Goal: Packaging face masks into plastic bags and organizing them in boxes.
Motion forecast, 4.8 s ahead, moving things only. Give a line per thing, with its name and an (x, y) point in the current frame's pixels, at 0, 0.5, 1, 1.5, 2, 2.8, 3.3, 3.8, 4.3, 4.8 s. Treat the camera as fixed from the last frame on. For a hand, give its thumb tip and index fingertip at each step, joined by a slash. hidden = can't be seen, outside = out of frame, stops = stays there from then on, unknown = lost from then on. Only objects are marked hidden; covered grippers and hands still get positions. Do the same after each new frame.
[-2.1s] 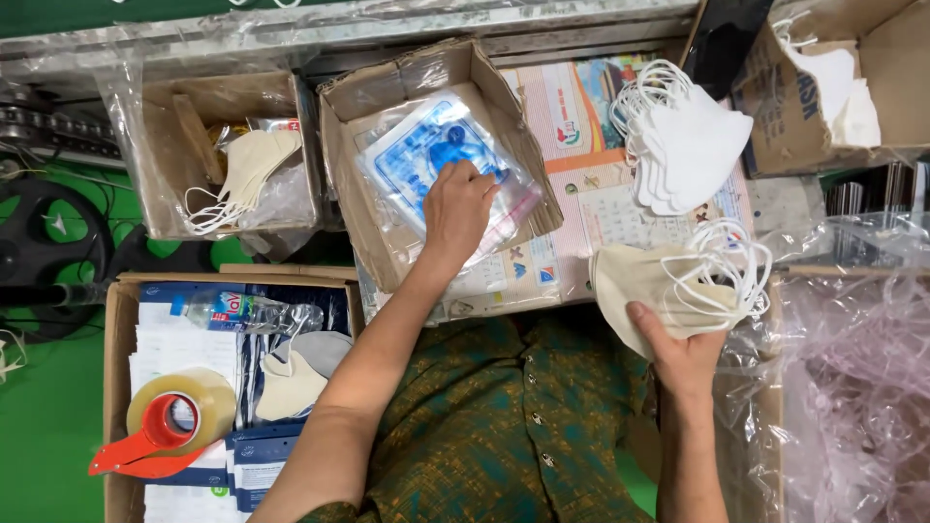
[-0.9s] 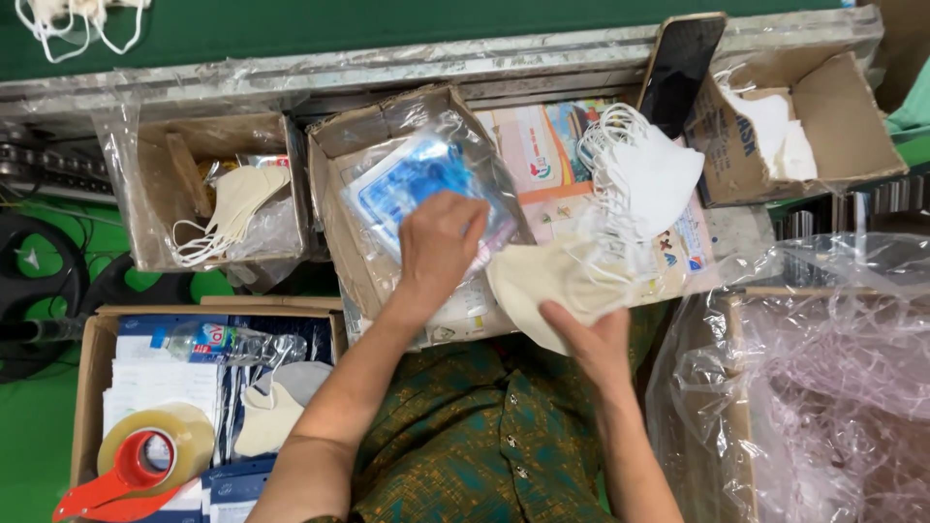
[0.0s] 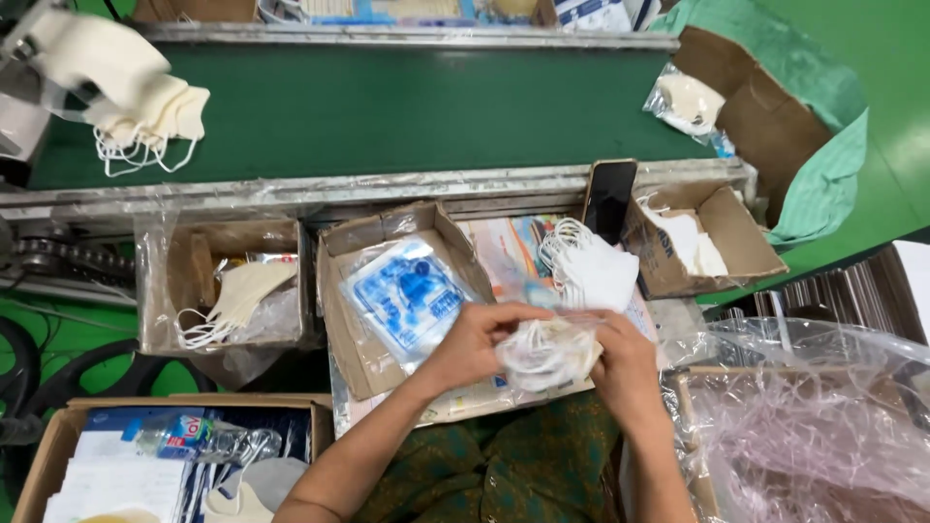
stack of cream face masks: (549, 353) (549, 332) (556, 375) (557, 389) (568, 424) (585, 402) (581, 428) (555, 320) (555, 103) (555, 103)
clear printed plastic bag: (549, 349) (552, 328) (557, 361) (563, 365) (572, 401) (586, 385) (574, 417) (547, 303) (559, 104) (559, 104)
stack of cream face masks: (153, 116) (153, 116) (153, 116) (153, 116) (153, 116) (153, 116) (153, 116) (153, 116) (266, 81) (513, 287)
left hand: (543, 355)/(553, 317) (550, 370)/(565, 329) (550, 372)/(563, 339) (553, 363)/(568, 301) (576, 401)/(601, 335) (588, 376)/(593, 311) (524, 339)/(541, 341) (490, 244)/(489, 206) (297, 119)/(268, 76) (496, 315)/(502, 270)
right hand: (572, 344)/(567, 322) (551, 365)/(561, 345) (574, 375)/(582, 351) (618, 336)/(625, 321) (622, 342)/(630, 338) (652, 401)/(657, 345) (667, 399)/(648, 388) (600, 293)/(624, 305) (543, 272)/(545, 246) (568, 297)/(562, 243)

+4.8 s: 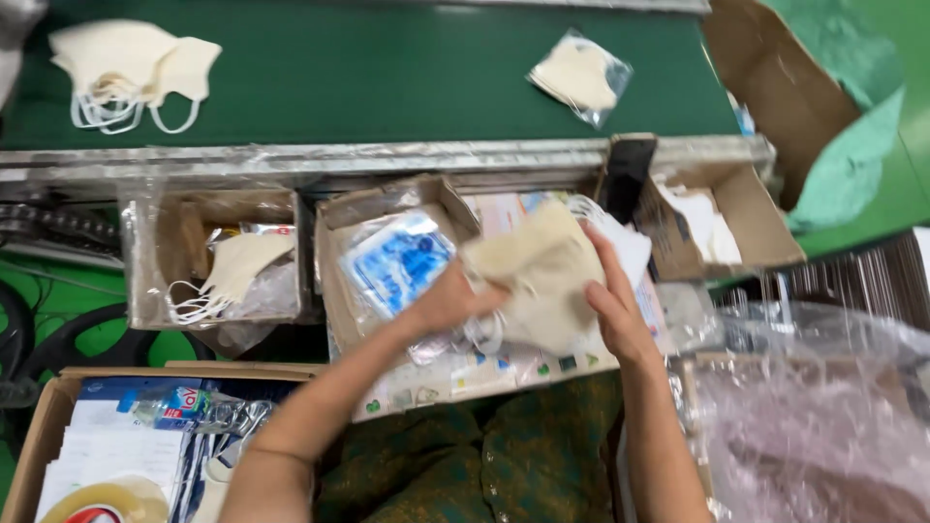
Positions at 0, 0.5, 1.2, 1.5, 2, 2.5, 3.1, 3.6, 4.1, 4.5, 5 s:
stack of cream face masks: (538, 276) (700, 342) (582, 363) (584, 367) (590, 348) (567, 359) (578, 354) (644, 368) (617, 401) (602, 404) (626, 404)
clear printed plastic bag: (403, 266) (403, 266) (403, 266) (403, 266) (427, 274) (441, 275) (552, 350) (613, 350) (603, 381) (592, 382) (617, 379)
left hand: (510, 300)/(517, 254) (553, 355)/(547, 292) (565, 382)/(548, 302) (556, 387)/(574, 320) (483, 300)/(474, 291) (480, 293)/(484, 289) (536, 339)/(536, 274) (574, 383)/(586, 315) (582, 383)/(591, 353) (573, 374)/(581, 352) (570, 376)/(588, 330)
right hand: (590, 288)/(584, 229) (687, 334)/(698, 319) (565, 375)/(572, 343) (553, 381)/(570, 319) (558, 367)/(574, 337) (544, 376)/(557, 342) (559, 345)/(570, 331) (604, 376)/(618, 357) (565, 385)/(569, 366) (586, 378)/(591, 368) (642, 355)/(646, 339)

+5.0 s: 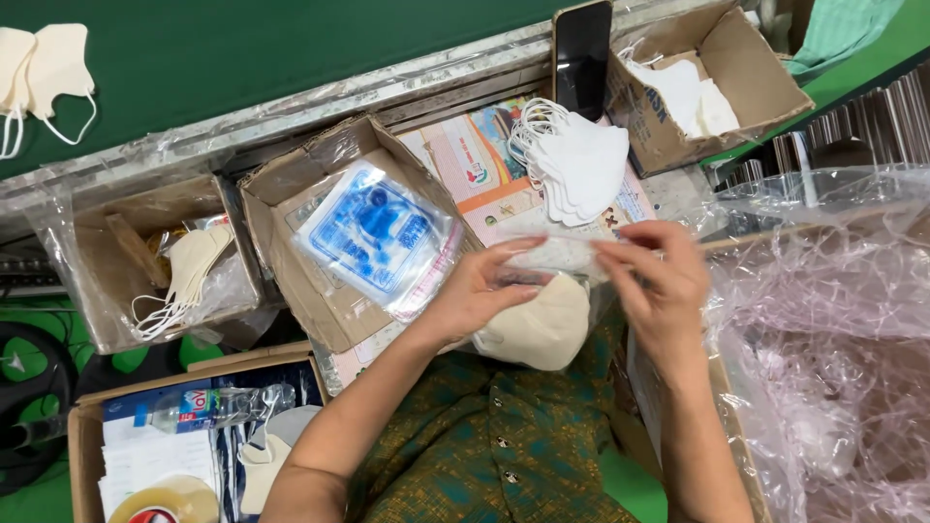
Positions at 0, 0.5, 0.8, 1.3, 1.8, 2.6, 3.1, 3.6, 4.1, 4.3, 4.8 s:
stack of cream face masks: (538, 323) (546, 337) (527, 295) (560, 306) (554, 340) (517, 154) outside stops
clear printed plastic bag: (541, 293) (546, 315) (527, 278) (561, 288) (545, 330) (508, 141) outside stops
stack of cream face masks: (44, 68) (44, 68) (44, 68) (44, 68) (44, 68) (44, 68) (44, 68) outside (459, 207) (503, 264) (567, 233)
left hand: (535, 295)/(548, 242) (544, 313)/(556, 249) (519, 277)/(504, 206) (541, 284)/(537, 217) (488, 282)/(520, 262) (368, 181)/(348, 140) (273, 72)/(216, 19) (224, 37)/outside (449, 226)/(460, 192) (479, 268)/(478, 210) (525, 313)/(508, 227)
right hand: (602, 257)/(603, 238) (568, 253)/(579, 251) (925, 338)/(913, 343) (656, 325)/(673, 248) (631, 307)/(610, 281) (590, 151)/(615, 135) (513, 204)/(504, 191) (524, 227)/(515, 220) (519, 212)/(536, 136) (536, 254)/(535, 206) (587, 239)/(598, 217)

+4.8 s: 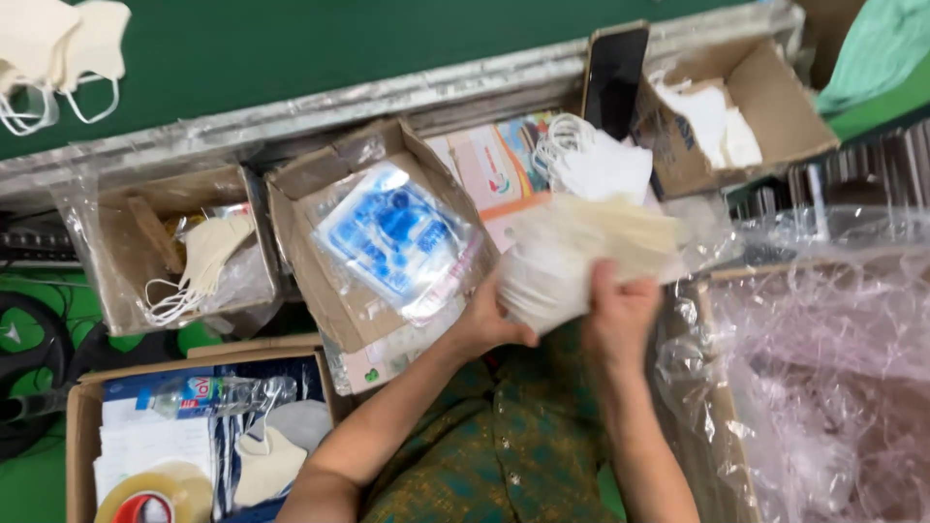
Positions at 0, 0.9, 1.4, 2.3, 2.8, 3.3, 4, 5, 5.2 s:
stack of cream face masks: (581, 259) (543, 310) (545, 338) (547, 289) (533, 272) (538, 287) (546, 300) (544, 342) (551, 337)
clear printed plastic bag: (395, 237) (395, 237) (395, 237) (398, 233) (399, 238) (524, 284) (539, 292) (547, 322) (554, 311)
left hand: (533, 331)/(522, 245) (542, 323)/(523, 262) (534, 347)/(548, 326) (441, 235)/(443, 235) (467, 261)/(466, 249) (530, 303)/(531, 264) (549, 316)/(543, 303) (554, 315)/(574, 285) (552, 315)/(572, 270)
right hand: (599, 263)/(611, 242) (538, 310)/(539, 276) (520, 332)/(552, 241) (531, 312)/(540, 281) (518, 287)/(525, 265) (557, 282)/(558, 252) (545, 314)/(556, 297) (565, 326)/(567, 314) (583, 311)/(584, 296)

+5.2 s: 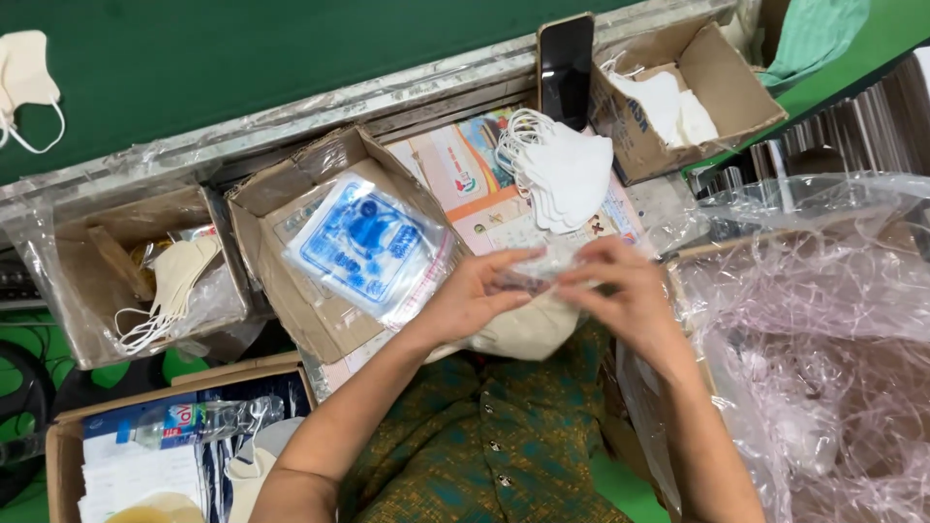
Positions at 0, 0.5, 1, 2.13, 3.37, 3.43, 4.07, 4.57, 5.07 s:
stack of cream face masks: (526, 323) (537, 345) (530, 300) (535, 345) outside stops
clear printed plastic bag: (529, 298) (538, 322) (530, 285) (529, 337) outside stops
stack of cream face masks: (23, 73) (23, 73) (23, 73) (23, 73) (23, 73) (23, 73) (23, 73) (23, 73) (115, 24)
left hand: (529, 303)/(546, 258) (538, 317)/(554, 255) (514, 283)/(513, 221) (477, 282)/(503, 271) unknown
right hand: (559, 297)/(558, 281) (564, 261)/(569, 249) (871, 355)/(870, 358) (608, 307)/(594, 296) (492, 192)/(484, 171) (495, 201)/(487, 183) (493, 244)/(484, 234) (497, 251)/(488, 244) (522, 264)/(514, 257)

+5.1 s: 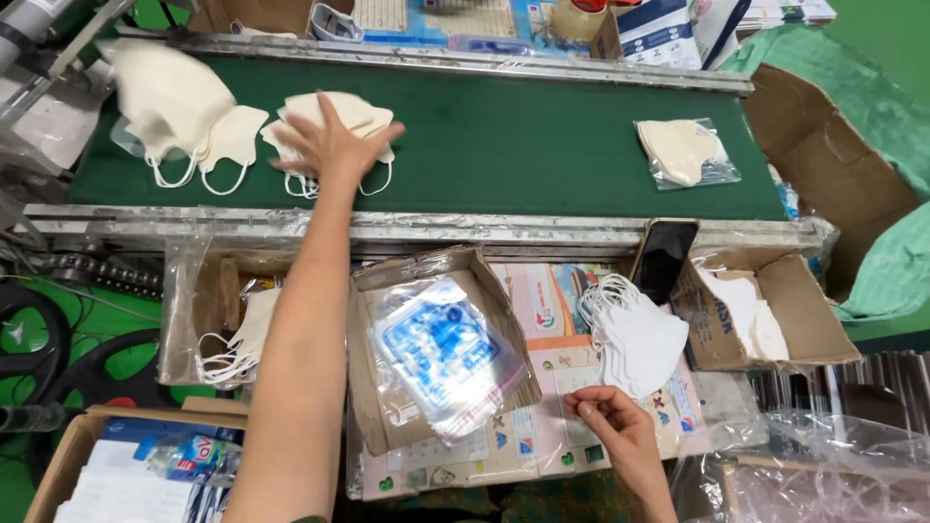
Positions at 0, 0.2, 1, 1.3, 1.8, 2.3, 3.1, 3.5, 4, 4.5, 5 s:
stack of cream face masks: (334, 131) (361, 126) (658, 508) (741, 430) (633, 456) (615, 463) (616, 456) (576, 434) (683, 495) (672, 486) (639, 491)
clear printed plastic bag: (443, 352) (443, 352) (443, 352) (443, 352) (443, 352) (443, 352) (453, 354) (466, 364) (639, 466) (648, 468) (622, 463)
left hand: (405, 133)/(330, 86) (398, 153)/(353, 110) (532, 390)/(549, 344) (583, 444)/(572, 371) (600, 467)/(591, 401) (592, 479)/(592, 443) (479, 358)/(478, 354) (519, 390)/(521, 382) (596, 433)/(612, 390) (604, 454)/(629, 398) (596, 458)/(616, 423)
right hand: (585, 406)/(578, 397) (580, 406)/(572, 396) (651, 461)/(655, 399) (707, 426)/(731, 405) (614, 455)/(649, 413) (585, 465)/(599, 425) (585, 467)/(598, 445) (549, 438)/(560, 405) (659, 435)/(673, 415) (639, 493)/(653, 474) (622, 483)/(632, 466)

